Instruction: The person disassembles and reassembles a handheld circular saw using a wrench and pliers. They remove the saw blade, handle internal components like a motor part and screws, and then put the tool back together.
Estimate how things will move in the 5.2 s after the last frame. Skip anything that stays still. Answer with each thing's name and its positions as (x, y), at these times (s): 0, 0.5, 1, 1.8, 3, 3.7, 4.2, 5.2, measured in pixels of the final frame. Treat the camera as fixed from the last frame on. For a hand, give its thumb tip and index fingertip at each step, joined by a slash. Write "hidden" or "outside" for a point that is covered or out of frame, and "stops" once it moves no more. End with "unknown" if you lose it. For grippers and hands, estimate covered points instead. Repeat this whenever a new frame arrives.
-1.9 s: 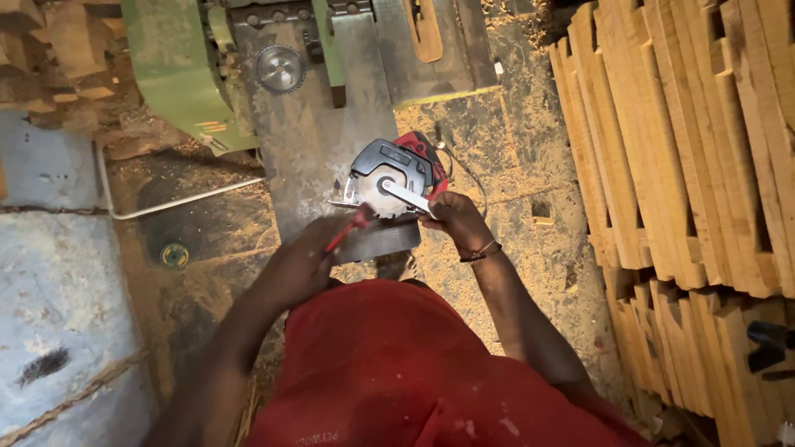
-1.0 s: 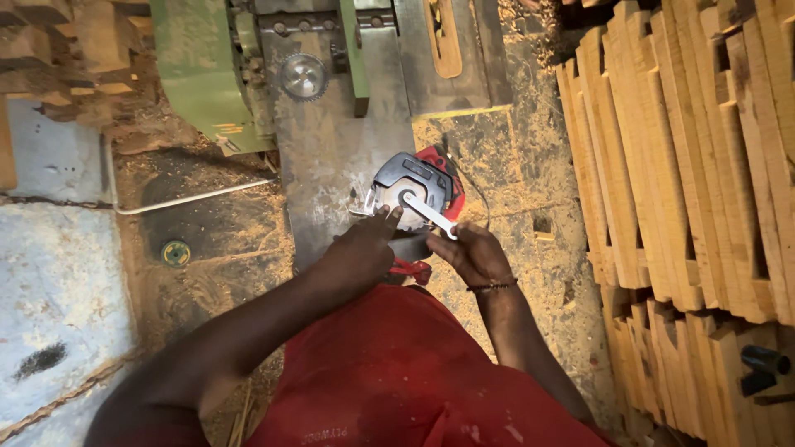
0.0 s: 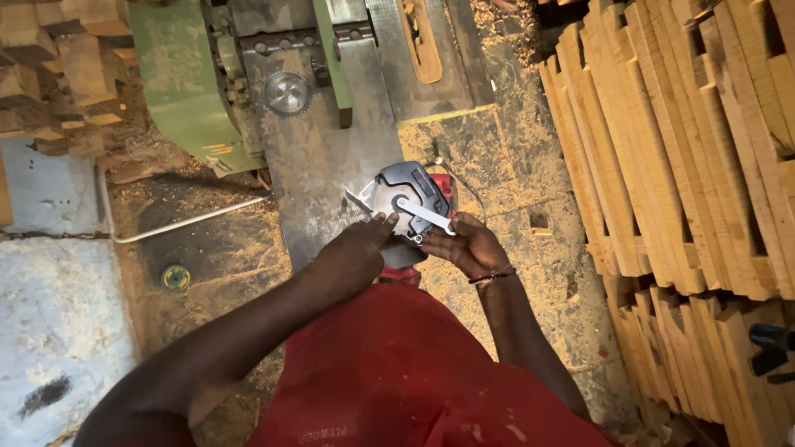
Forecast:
red and grey handheld circular saw: (409, 200) (407, 195) (416, 191) (424, 192) (407, 200) (410, 192) (396, 185) (418, 222)
flat silver wrench: (426, 215) (428, 208) (433, 195) (449, 187) (422, 206) (449, 133) (344, 155) (315, 140)
red pliers with blue handles: (394, 274) (400, 275) (409, 275) (328, 150) (315, 155) stops
left hand: (374, 257)/(393, 213) (389, 250)/(408, 228) (393, 251)/(410, 228) (308, 155)/(311, 150) (398, 207)/(396, 174) (399, 201)/(401, 168) (350, 147)/(346, 130) (334, 280)/(340, 279)
right hand: (454, 221)/(448, 223) (458, 211)/(458, 215) (463, 180)/(460, 189) (473, 166)/(467, 175) (440, 170)/(431, 180) (480, 109)/(476, 122) (403, 190)/(401, 179) (452, 202)/(434, 204)

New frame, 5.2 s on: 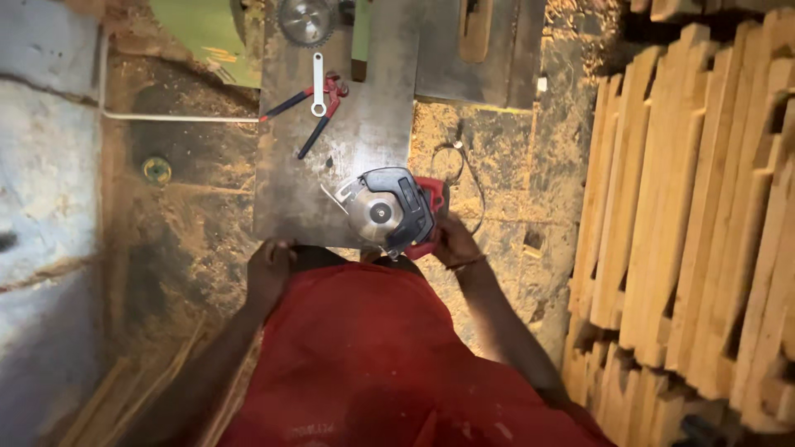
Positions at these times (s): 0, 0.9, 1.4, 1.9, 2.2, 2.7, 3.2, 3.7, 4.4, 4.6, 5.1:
red and grey handheld circular saw: (393, 212) (356, 203) (358, 206) (358, 205) (354, 199) (359, 209) (351, 200) (355, 204) (364, 199) stops
left hand: (284, 242)/(292, 242) (291, 193)/(315, 197) (332, 185)/(334, 138) (338, 124)/(355, 121) (367, 134)/(367, 149) (366, 131)/(361, 151) (351, 122)/(350, 146) (365, 134)/(358, 152) (380, 114)/(379, 141) (375, 105)/(401, 135) (392, 150)/(409, 142)
right hand: (435, 205)/(417, 199) (370, 232)/(359, 232) (416, 221)/(376, 198) (416, 204)/(399, 194) (408, 158)/(372, 154) (413, 126)/(381, 156) (371, 188)/(362, 165) (376, 191)/(367, 177) (419, 143)/(383, 152) (396, 144)/(378, 145) (393, 151)/(394, 164)

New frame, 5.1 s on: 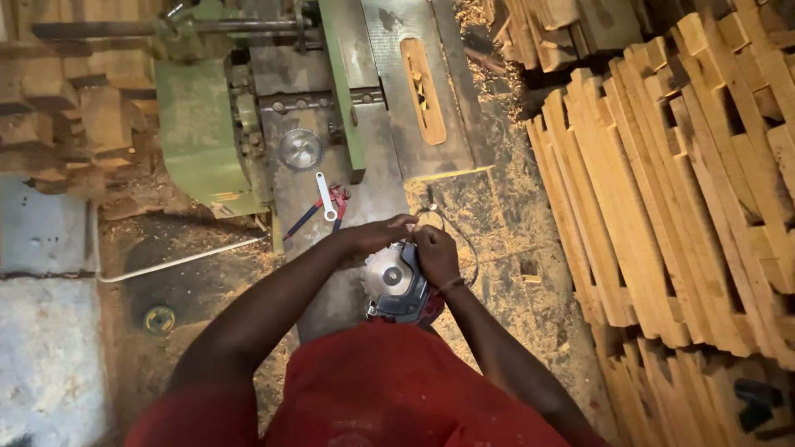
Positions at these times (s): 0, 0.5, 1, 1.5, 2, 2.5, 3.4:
left hand: (414, 234)/(419, 224) (418, 234)/(420, 207) outside outside/(595, 440) (555, 426)/(577, 412) (526, 386)/(552, 371) (339, 316)/(344, 292)
right hand: (415, 235)/(416, 245) (402, 253)/(406, 251) (403, 258)/(407, 255) (387, 236)/(392, 234) (411, 255)/(414, 247) (391, 240)/(395, 229) (423, 302)/(408, 291)

